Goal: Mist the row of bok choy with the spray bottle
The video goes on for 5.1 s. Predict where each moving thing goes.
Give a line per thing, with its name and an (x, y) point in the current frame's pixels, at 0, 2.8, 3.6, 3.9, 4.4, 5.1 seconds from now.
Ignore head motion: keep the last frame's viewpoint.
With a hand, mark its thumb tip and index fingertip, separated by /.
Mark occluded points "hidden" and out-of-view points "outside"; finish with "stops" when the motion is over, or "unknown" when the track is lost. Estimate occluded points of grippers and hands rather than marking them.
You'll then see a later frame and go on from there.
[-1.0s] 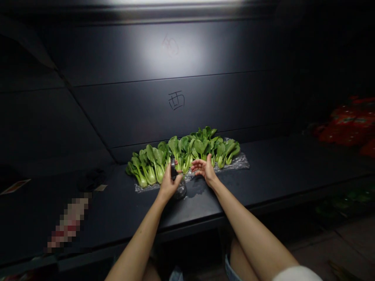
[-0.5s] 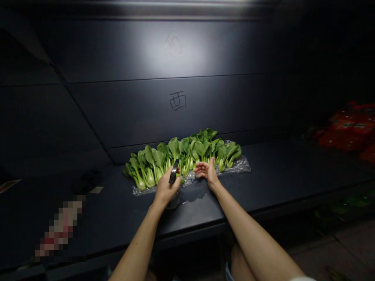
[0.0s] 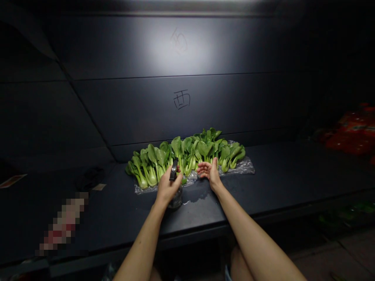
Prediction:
clear spray bottle with black nozzle: (175, 189) (155, 193) (148, 193) (146, 193) (143, 194) (142, 197)
left hand: (181, 174)/(180, 169) (160, 176)/(157, 171) (150, 174)/(148, 171) (148, 175)/(146, 172) (144, 176)/(142, 172) (144, 179)/(143, 175)
right hand: (216, 156)/(198, 166) (196, 163)/(186, 171) (194, 164)/(185, 172) stops

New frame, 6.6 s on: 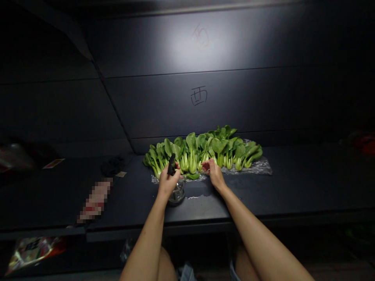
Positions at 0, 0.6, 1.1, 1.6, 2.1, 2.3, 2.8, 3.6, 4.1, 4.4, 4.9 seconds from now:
clear spray bottle with black nozzle: (175, 184) (181, 184) (185, 184) (187, 182) (192, 179) (195, 178) (197, 179) (197, 180) (200, 181) (202, 180) (206, 180)
left hand: (181, 169)/(179, 165) (186, 167)/(184, 165) (190, 166)/(188, 164) (194, 167)/(193, 165) (199, 166)/(198, 163) (203, 164)/(201, 161) (204, 165)/(203, 162) (205, 166)/(204, 164) (208, 166)/(206, 164) (211, 166)/(208, 163) (215, 167)/(213, 164)
right hand: (212, 159)/(201, 166) (218, 153)/(207, 158) (225, 153)/(213, 158) (227, 155)/(215, 160) (228, 155)/(216, 160) (231, 154)/(219, 160) (231, 155)/(220, 160) (242, 157)/(232, 159) (240, 160)/(243, 153) (242, 160)/(247, 154) (242, 162)/(247, 154)

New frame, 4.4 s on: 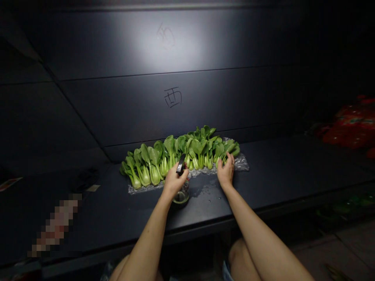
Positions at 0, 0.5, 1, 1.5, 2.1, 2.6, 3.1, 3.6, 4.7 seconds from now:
clear spray bottle with black nozzle: (181, 184) (185, 184) (189, 183) (189, 185) (186, 183) (183, 181) (181, 180) (177, 180) (165, 188)
left hand: (189, 169)/(188, 167) (193, 170)/(192, 167) (196, 170)/(196, 167) (196, 173)/(198, 171) (193, 169)/(193, 166) (190, 167)/(189, 163) (187, 165)/(185, 162) (182, 164)/(180, 160) (170, 168)/(168, 165)
right hand: (221, 159)/(226, 152) (222, 161)/(226, 153) (222, 162)/(225, 153) (223, 162)/(225, 153) (223, 162)/(225, 153) (220, 161)/(222, 152) (214, 162)/(216, 152) (209, 163)/(211, 153) (200, 164)/(202, 154)

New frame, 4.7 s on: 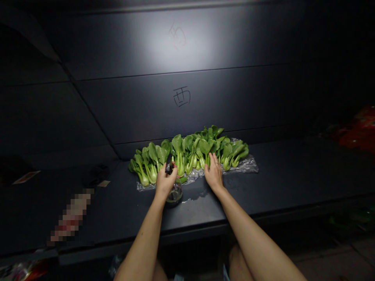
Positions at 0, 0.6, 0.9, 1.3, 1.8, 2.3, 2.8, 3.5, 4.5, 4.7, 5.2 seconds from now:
clear spray bottle with black nozzle: (172, 187) (167, 188) (165, 188) (164, 188) (161, 188) (155, 190) (153, 191) (150, 191) (150, 189) (149, 189) (146, 191)
loose bok choy leaf: (182, 180) (182, 180) (182, 180) (182, 180) (182, 180) (182, 180) (182, 180) (182, 180) (180, 186) (182, 192) (180, 194)
left hand: (178, 167)/(175, 164) (172, 168)/(170, 167) (170, 167)/(168, 165) (169, 168)/(167, 165) (165, 168)/(163, 166) (161, 169)/(159, 167) (158, 171)/(156, 167) (156, 175)/(154, 166) (154, 174)/(151, 167) (153, 173)/(150, 167) (151, 173)/(148, 169)
right hand: (207, 164)/(209, 154) (204, 165)/(206, 155) (203, 165)/(205, 155) (203, 166)/(205, 154) (200, 164)/(201, 153) (189, 167)/(190, 156) (184, 168)/(187, 158) unknown

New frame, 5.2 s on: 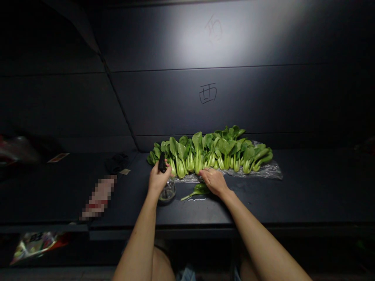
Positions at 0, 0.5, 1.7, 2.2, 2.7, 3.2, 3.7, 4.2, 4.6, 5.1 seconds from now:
clear spray bottle with black nozzle: (166, 183) (163, 185) (155, 188) (156, 192) (153, 190) (154, 189) (168, 189) (176, 186) (182, 182) (186, 176)
left hand: (171, 167)/(168, 162) (167, 167)/(164, 162) (157, 169)/(155, 165) (161, 171)/(159, 167) (157, 172)/(155, 169) (159, 171)/(156, 168) (176, 171)/(173, 167) (183, 169)/(180, 164) (188, 167)/(185, 161) (193, 164)/(190, 156)
right hand: (199, 171)/(201, 177) (200, 168)/(199, 173) (192, 168)/(191, 158) (193, 169)/(192, 159) unknown

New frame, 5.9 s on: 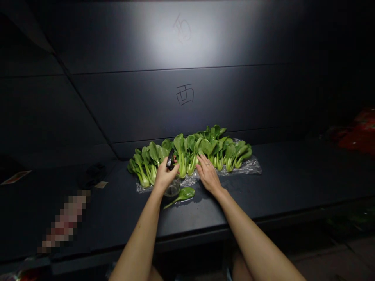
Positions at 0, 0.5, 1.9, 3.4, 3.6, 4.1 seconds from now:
clear spray bottle with black nozzle: (172, 178) (172, 180) (174, 185) (185, 182) (188, 181) (189, 181)
left hand: (181, 164)/(177, 158) (180, 165)/(177, 162) (181, 172)/(182, 166) (192, 169)/(191, 162) (195, 170)/(195, 161) (195, 169)/(194, 164)
right hand: (197, 165)/(196, 156) (200, 163)/(200, 155) (207, 160)/(207, 153) (212, 159)/(211, 153) stops

